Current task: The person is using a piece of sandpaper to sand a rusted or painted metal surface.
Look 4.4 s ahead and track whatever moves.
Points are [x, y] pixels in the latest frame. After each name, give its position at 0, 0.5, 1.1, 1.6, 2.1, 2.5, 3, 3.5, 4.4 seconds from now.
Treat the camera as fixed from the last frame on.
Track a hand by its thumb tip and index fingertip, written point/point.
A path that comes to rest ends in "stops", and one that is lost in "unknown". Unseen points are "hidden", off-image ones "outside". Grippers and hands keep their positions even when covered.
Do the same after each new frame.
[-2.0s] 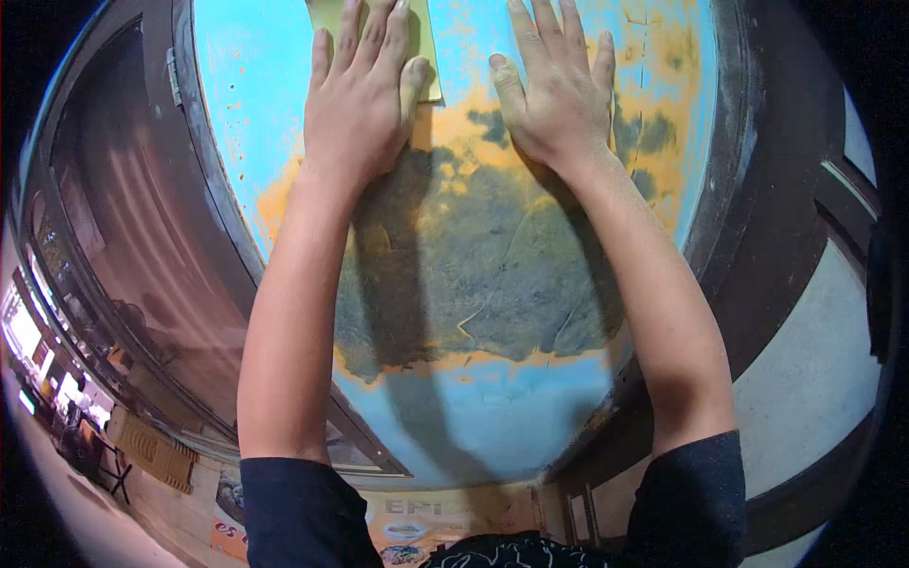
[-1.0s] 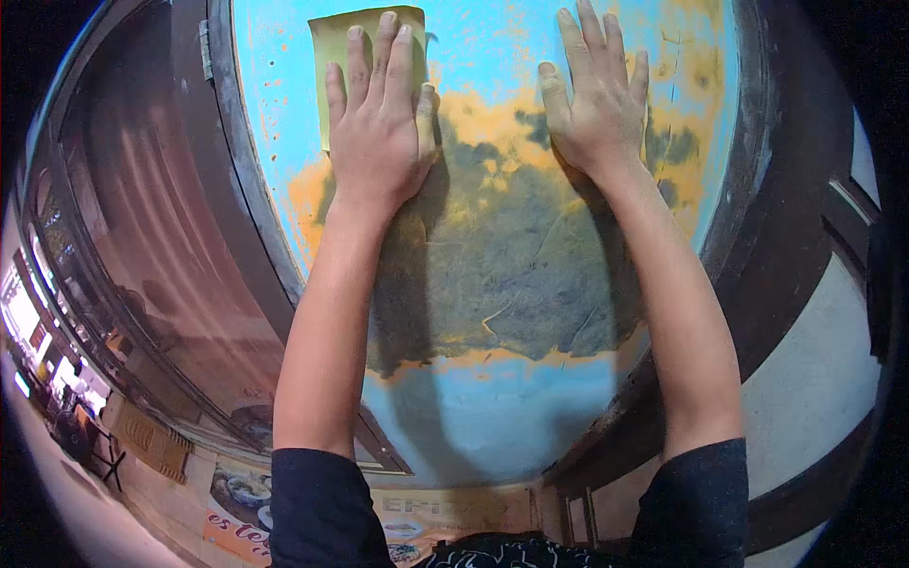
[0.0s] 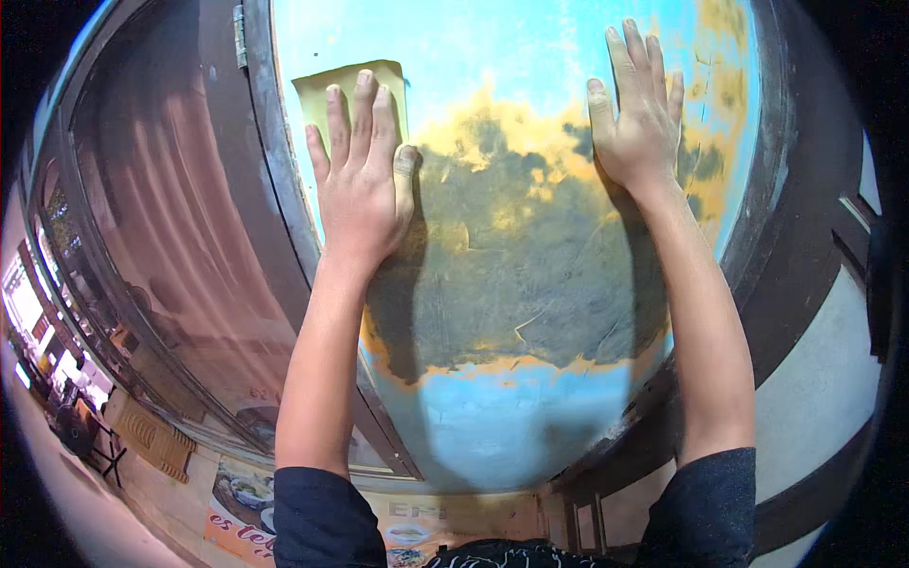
yellow-green sandpaper sheet: [355, 131] [341, 144] [346, 98] [361, 107] [404, 101] [437, 97] [459, 81] [502, 72] [573, 91]
left hand: [404, 140]/[383, 83] [391, 155]/[366, 100] [398, 116]/[375, 61] [424, 110]/[396, 57] [467, 112]/[442, 54] [507, 114]/[474, 51] [533, 105]/[499, 40] [579, 112]/[551, 45] [639, 132]/[621, 72]
right hand: [595, 82]/[606, 29] [599, 83]/[612, 32] [599, 83]/[609, 31] [592, 83]/[605, 32] [593, 84]/[604, 31] [657, 101]/[667, 55] [666, 108]/[675, 64] [681, 117]/[692, 75] [678, 118]/[691, 76]

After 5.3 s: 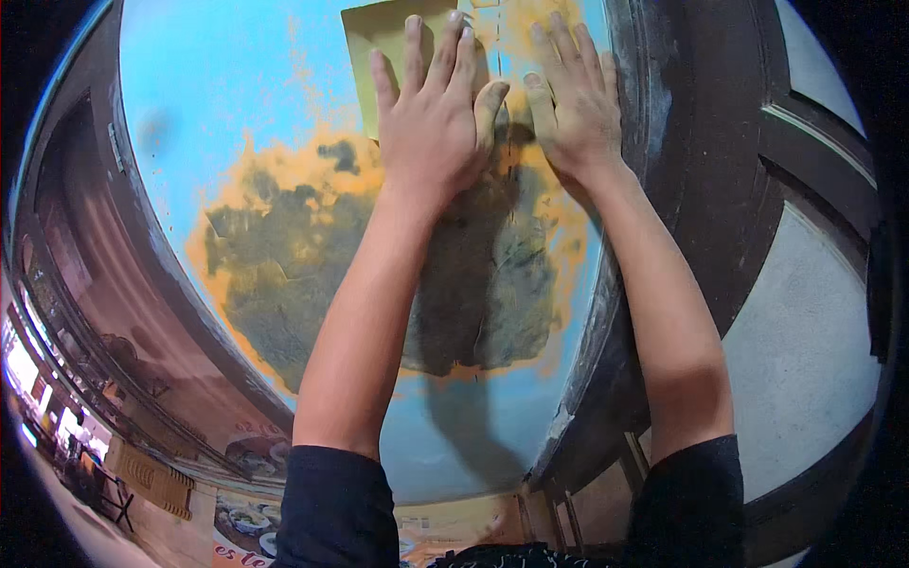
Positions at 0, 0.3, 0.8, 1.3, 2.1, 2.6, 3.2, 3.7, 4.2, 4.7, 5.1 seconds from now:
yellow-green sandpaper sheet: [408, 62] [449, 78] [465, 70] [461, 60] [449, 59] [424, 50] [390, 73] [371, 76] [337, 86] [338, 127] [293, 116]
left hand: [501, 88]/[471, 33] [524, 101]/[496, 49] [503, 88]/[500, 36] [512, 76]/[497, 23] [500, 81]/[489, 24] [470, 70]/[464, 12] [425, 89]/[421, 32] [400, 91]/[395, 37] [369, 100]/[359, 47] [386, 151]/[383, 86] [369, 119]/[333, 66]
right hand: [530, 77]/[531, 27] [532, 88]/[541, 25] [540, 85]/[536, 32] [540, 74]/[545, 27] [528, 83]/[538, 35] [528, 86]/[541, 34] [479, 71]/[492, 16] [433, 73]/[446, 17] [424, 80]/[424, 25] [415, 92]/[421, 37] [416, 92]/[419, 36]

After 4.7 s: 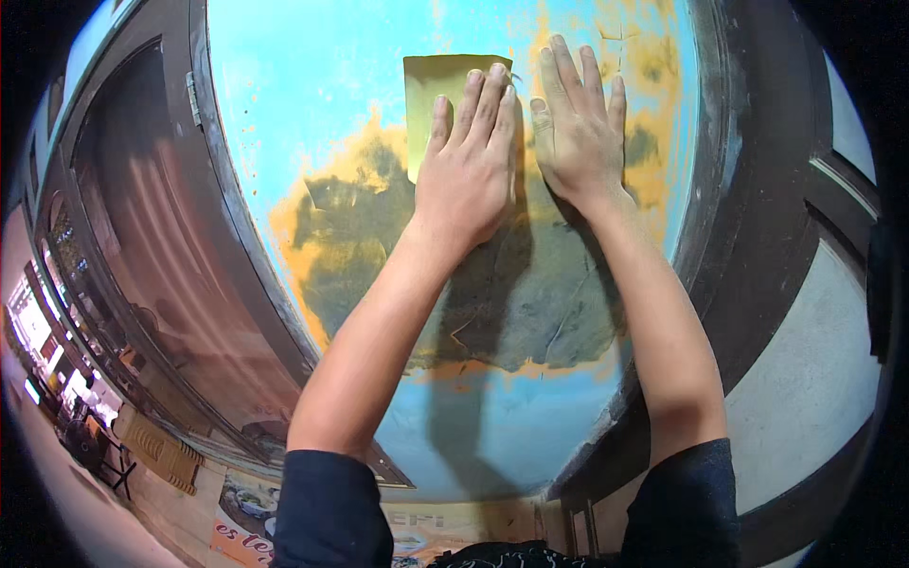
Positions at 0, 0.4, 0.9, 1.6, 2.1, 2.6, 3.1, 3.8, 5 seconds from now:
yellow-green sandpaper sheet: [459, 119] [416, 99] [393, 122] [343, 124] [316, 156] [293, 169] [285, 175] [292, 109] [406, 123]
left hand: [503, 151]/[508, 90] [492, 117]/[463, 60] [442, 138]/[436, 84] [385, 130]/[378, 77] [355, 158]/[343, 110] [328, 168]/[313, 121] [321, 175]/[306, 129] [341, 113]/[326, 64] [461, 137]/[450, 82]
right hand: [534, 101]/[545, 52] [537, 102]/[545, 50] [473, 106]/[469, 54] [417, 111]/[416, 58] [412, 112]/[409, 59] [379, 129]/[378, 76] [359, 134]/[353, 84] [402, 149]/[387, 98] [495, 110]/[489, 58]

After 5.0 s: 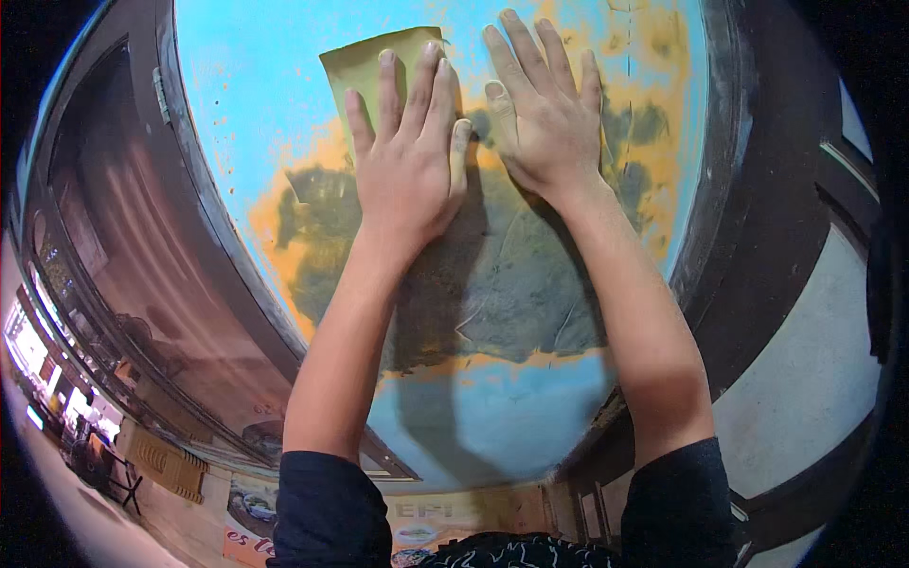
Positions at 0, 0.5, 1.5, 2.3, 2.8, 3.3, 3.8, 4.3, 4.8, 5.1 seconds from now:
yellow-green sandpaper sheet: [392, 102] [438, 104] [503, 87] [562, 72] [578, 87] [585, 90] [565, 93] [531, 83] [501, 82] [493, 111]
left hand: [454, 115]/[440, 55] [499, 122]/[496, 62] [563, 111]/[557, 54] [618, 96]/[613, 45] [626, 116]/[624, 66] [615, 122]/[631, 63] [592, 120]/[602, 64] [562, 108]/[573, 50] [536, 106]/[539, 46] [521, 136]/[522, 74]
right hand: [492, 84]/[483, 28] [549, 89]/[549, 39] [614, 86]/[614, 40] [629, 99]/[634, 52] [628, 98]/[631, 51] [629, 100]/[633, 52] [630, 100]/[634, 53] [634, 101]/[636, 55] [583, 93]/[587, 41] [559, 89]/[566, 34]

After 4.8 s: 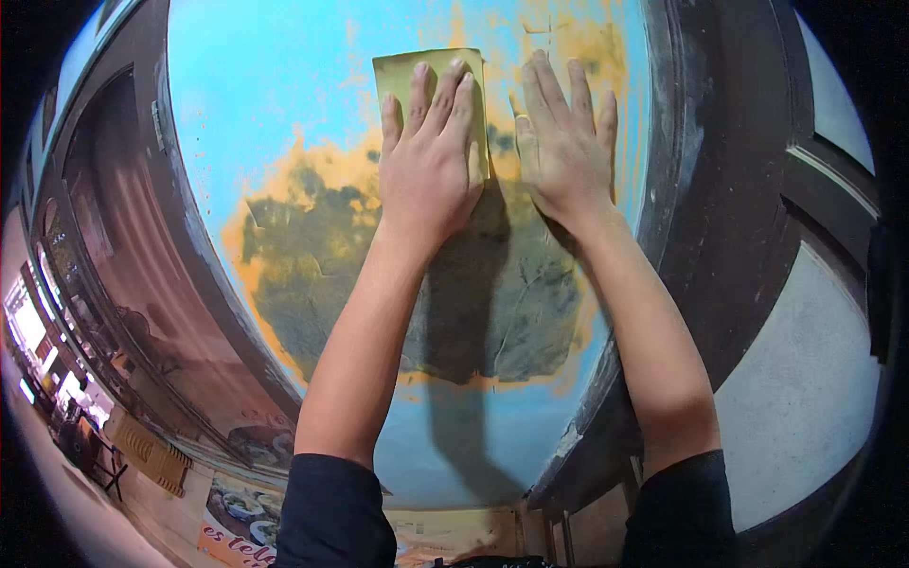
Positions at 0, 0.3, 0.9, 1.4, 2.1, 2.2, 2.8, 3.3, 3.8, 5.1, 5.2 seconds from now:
yellow-green sandpaper sheet: [433, 118] [426, 145] [391, 134] [387, 143] [381, 102] [380, 101] [367, 113] [337, 122] [309, 142] [288, 120] [287, 142]
left hand: [468, 138]/[470, 80] [452, 167]/[452, 109] [417, 147]/[411, 95] [406, 167]/[406, 113] [294, 172]/[274, 128] [293, 172]/[273, 128] [255, 175]/[248, 137] [252, 178]/[247, 140] stops
right hand: [521, 121]/[524, 69] [495, 120]/[501, 64] unknown

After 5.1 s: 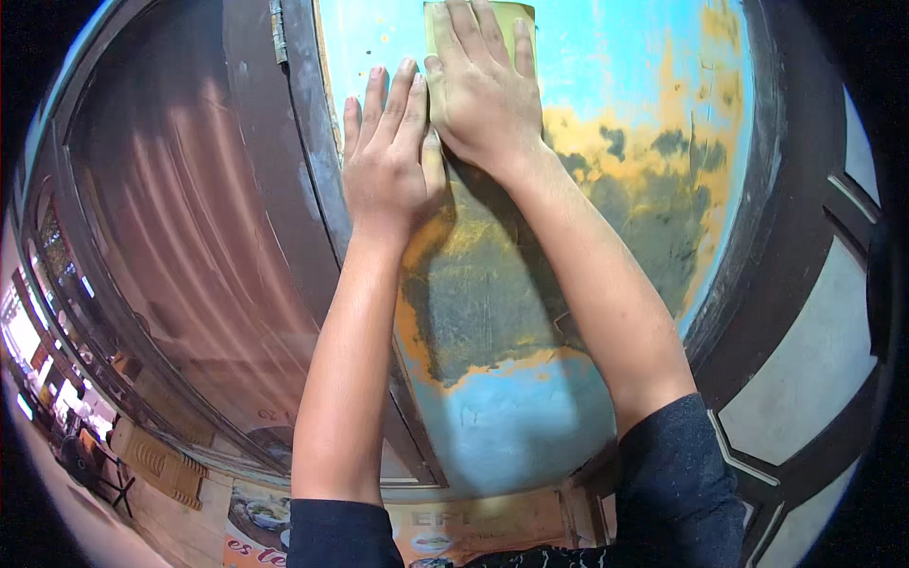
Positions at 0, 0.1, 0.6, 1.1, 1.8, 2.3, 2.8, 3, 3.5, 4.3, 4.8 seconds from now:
yellow-green sandpaper sheet: [481, 65] [482, 89] [501, 109] [524, 103] [555, 96] [590, 94] [622, 82] [635, 80] [660, 107] [699, 129] [705, 134]
left hand: [420, 132]/[420, 74] [418, 130]/[420, 74] [424, 128]/[425, 76] [424, 127]/[427, 75] [493, 96]/[487, 35] [503, 72]/[482, 21] [563, 86]/[525, 39] [596, 101]/[577, 42] unknown
right hand: [428, 63]/[447, 3] [430, 81]/[442, 21] [451, 102]/[462, 47] [480, 94]/[488, 38] [517, 79]/[535, 22] [555, 60]/[575, 6] [600, 63]/[614, 12] [606, 66]/[625, 17] [626, 97]/[655, 44] [677, 113]/[696, 67] [686, 117]/[704, 74]

